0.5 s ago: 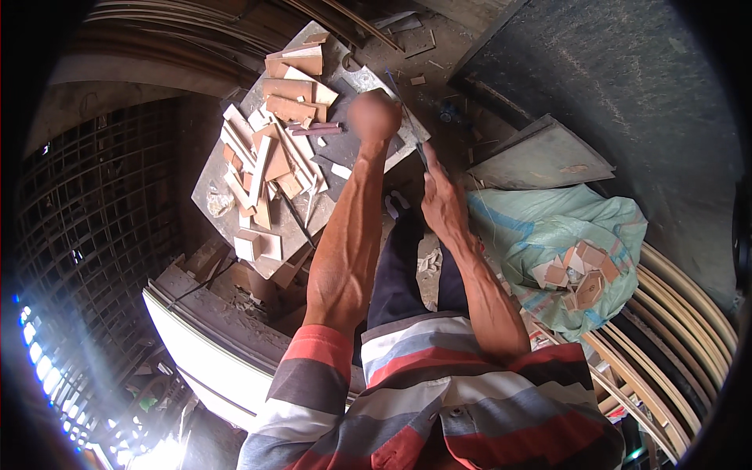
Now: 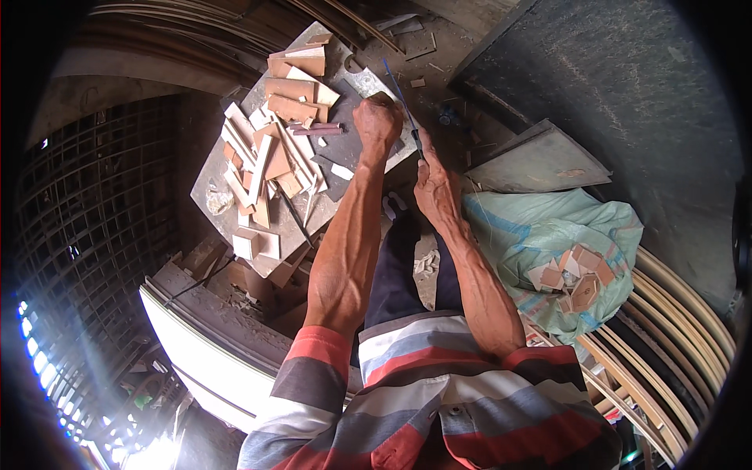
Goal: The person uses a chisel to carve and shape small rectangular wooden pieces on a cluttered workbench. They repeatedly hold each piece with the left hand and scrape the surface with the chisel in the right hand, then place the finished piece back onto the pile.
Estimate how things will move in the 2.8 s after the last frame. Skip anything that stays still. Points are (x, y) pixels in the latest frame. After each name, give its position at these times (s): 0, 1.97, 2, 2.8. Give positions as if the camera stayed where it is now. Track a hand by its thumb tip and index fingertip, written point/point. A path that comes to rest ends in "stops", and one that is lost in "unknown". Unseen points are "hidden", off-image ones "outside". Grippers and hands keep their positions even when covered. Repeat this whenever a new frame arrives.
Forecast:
thin metal blade tool with dark handle: (408, 115) (405, 114) (412, 116) (409, 136)
right hand: (423, 163)/(424, 128) (424, 174)/(426, 131) (425, 171)/(427, 128) (418, 183)/(420, 139)

